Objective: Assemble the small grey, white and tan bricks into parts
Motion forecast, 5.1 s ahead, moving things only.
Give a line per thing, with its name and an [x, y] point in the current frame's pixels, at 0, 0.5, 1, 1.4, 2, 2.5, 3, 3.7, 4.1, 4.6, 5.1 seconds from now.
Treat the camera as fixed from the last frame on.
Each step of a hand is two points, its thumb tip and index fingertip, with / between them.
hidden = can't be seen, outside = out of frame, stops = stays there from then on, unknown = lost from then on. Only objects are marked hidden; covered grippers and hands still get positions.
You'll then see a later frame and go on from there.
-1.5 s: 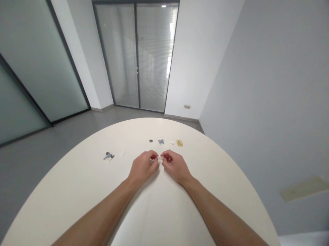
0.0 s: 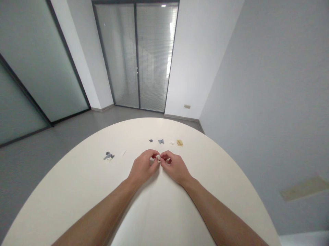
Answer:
right hand: [160, 159]/[159, 159] [162, 158]/[159, 157] [165, 156]/[163, 154] [166, 156]/[163, 153] [166, 156]/[162, 153] [165, 155]/[163, 154] [165, 155]/[163, 153] [165, 155]/[163, 152] [165, 155]/[163, 152] [164, 156]/[163, 150] [163, 157]/[163, 150]

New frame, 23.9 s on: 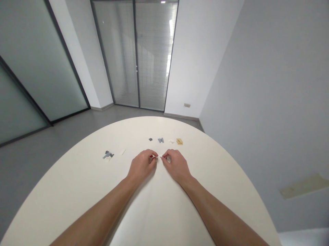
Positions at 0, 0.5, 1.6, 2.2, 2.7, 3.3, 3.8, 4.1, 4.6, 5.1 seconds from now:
right hand: [163, 158]/[163, 159] [164, 157]/[162, 158] [163, 159]/[161, 161] [162, 158]/[166, 149] [165, 155]/[170, 146] stops

